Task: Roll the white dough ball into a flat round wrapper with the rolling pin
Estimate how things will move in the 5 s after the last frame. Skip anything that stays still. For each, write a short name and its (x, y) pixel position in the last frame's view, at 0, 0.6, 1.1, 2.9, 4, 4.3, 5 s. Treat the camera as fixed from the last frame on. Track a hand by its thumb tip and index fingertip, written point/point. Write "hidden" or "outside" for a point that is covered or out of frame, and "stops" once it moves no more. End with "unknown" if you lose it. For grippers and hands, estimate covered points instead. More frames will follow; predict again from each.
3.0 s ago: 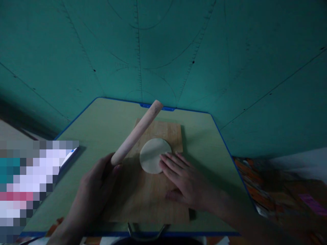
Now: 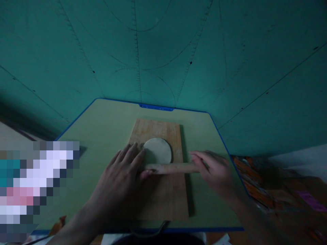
wooden rolling pin: (168, 168) (164, 164) (162, 154) (154, 153) (156, 147) (155, 137) (155, 141)
left hand: (151, 172)/(148, 152) (136, 172)/(143, 161) (140, 160)/(146, 145) (239, 147)/(243, 148) (144, 153)/(140, 138) (147, 134)/(140, 122) (149, 146)/(139, 127)
right hand: (196, 155)/(188, 152) (201, 146)/(200, 154) (202, 150)/(200, 146) (274, 164)/(269, 164) (177, 145)/(175, 134) (165, 131)/(165, 128) (168, 146)/(170, 130)

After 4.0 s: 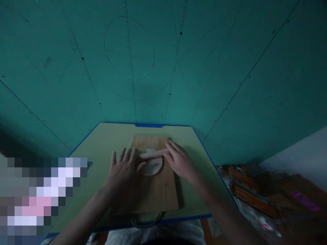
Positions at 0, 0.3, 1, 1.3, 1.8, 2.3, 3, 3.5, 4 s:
wooden rolling pin: (150, 155) (150, 148) (150, 151) (150, 150) (151, 150) (149, 146) (151, 154) (150, 152) (149, 164)
left hand: (142, 161)/(137, 150) (143, 147)/(137, 138) (145, 155)/(137, 142) (145, 150)/(137, 138) (142, 151)/(143, 146) (145, 144)/(143, 140) (144, 154)/(146, 150) (144, 141)/(142, 138) (140, 179)/(138, 161)
right hand: (166, 151)/(164, 144) (157, 143)/(157, 141) (160, 154)/(161, 142) (157, 152)/(160, 139) (157, 148)/(158, 143) (153, 142)/(152, 140) (158, 144)/(161, 150) (156, 136)/(157, 140) (159, 162)/(161, 153)

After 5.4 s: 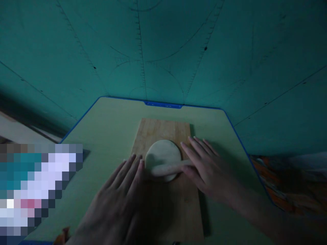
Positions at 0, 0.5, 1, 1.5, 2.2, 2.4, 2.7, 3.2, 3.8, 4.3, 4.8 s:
wooden rolling pin: (165, 170) (162, 159) (164, 168) (164, 157) (164, 160) (163, 150) (153, 141) (153, 140) (164, 156) (161, 140) (161, 161)
left hand: (137, 205)/(145, 167) (154, 169)/(145, 142) (157, 191)/(148, 156) (157, 160)/(150, 137) (157, 168)/(152, 146) (155, 155)/(151, 137) (145, 151)/(144, 140) (144, 153)/(142, 139) (149, 179)/(150, 155) (147, 132)/(147, 121) (144, 176)/(145, 149)
right hand: (181, 166)/(180, 146) (172, 144)/(174, 129) (180, 165)/(178, 144) (175, 149)/(177, 125) (184, 161)/(180, 141) (182, 135)/(179, 128) (166, 117)/(163, 120) (169, 122)/(163, 124) (189, 168)/(186, 147) (172, 127)/(170, 122) (179, 173)/(175, 151)

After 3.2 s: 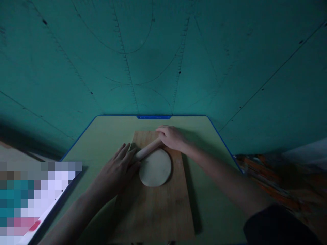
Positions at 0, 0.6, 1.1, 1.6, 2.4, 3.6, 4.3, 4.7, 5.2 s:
wooden rolling pin: (147, 150) (156, 163) (154, 149) (153, 168) (157, 155) (143, 166) (162, 171) (141, 174) (156, 172)
left hand: (139, 163)/(137, 150) (144, 186)/(143, 164) (141, 143)/(140, 134) (139, 183)/(138, 158) (151, 140)/(152, 135) (138, 195)/(139, 170) (166, 217)/(177, 191) (132, 212)/(141, 184) (134, 205)/(151, 182)
right hand: (160, 132)/(155, 134) (179, 172)/(175, 153) (163, 136)/(162, 132) (170, 177)/(166, 157) (166, 151)/(165, 140) (140, 137)/(140, 132) (161, 148)/(158, 137) (132, 144)/(131, 141) (170, 154)/(165, 145)

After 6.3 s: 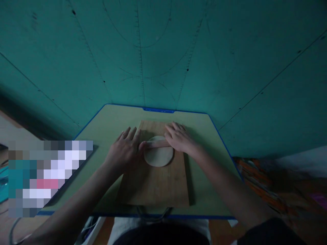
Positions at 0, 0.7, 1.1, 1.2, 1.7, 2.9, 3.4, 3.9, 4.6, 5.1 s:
wooden rolling pin: (155, 144) (158, 140) (158, 137) (158, 139) (156, 151) (157, 145) (159, 159) (159, 143) (170, 154) (155, 152)
left hand: (145, 143)/(141, 132) (148, 132)/(145, 126) (149, 127)/(148, 127) (149, 130)/(148, 127) (148, 161)/(142, 142) (151, 140)/(147, 131) (154, 171)/(149, 151) (154, 136)/(151, 128) (172, 131)/(169, 126) (159, 132)/(160, 130)
right hand: (165, 133)/(164, 127) (169, 127)/(166, 123) (170, 124)/(167, 124) (169, 128)/(166, 126) (170, 157)/(170, 141) (165, 144)/(167, 129) (174, 178)/(174, 151) (166, 141)/(170, 127) (179, 169)/(179, 144) (144, 201)/(146, 166)

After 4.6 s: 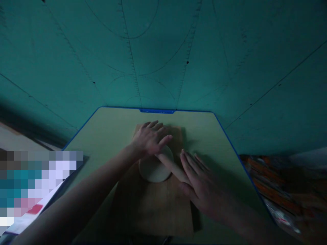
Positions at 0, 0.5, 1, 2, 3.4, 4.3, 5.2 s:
wooden rolling pin: (169, 164) (151, 162) (167, 177) (163, 180) (150, 154) (155, 163) (151, 155)
left hand: (171, 136)/(168, 130) (157, 138)/(159, 135) (203, 146)/(191, 142) (188, 147)/(181, 139) (142, 165)/(142, 150) (152, 181)/(147, 158) (137, 153)/(135, 140)
right hand: (180, 183)/(179, 155) (136, 231)/(139, 183) (163, 223)/(154, 195) (160, 234)/(151, 209) (154, 139)/(155, 128) (168, 168)/(163, 151) (159, 159)/(161, 142)

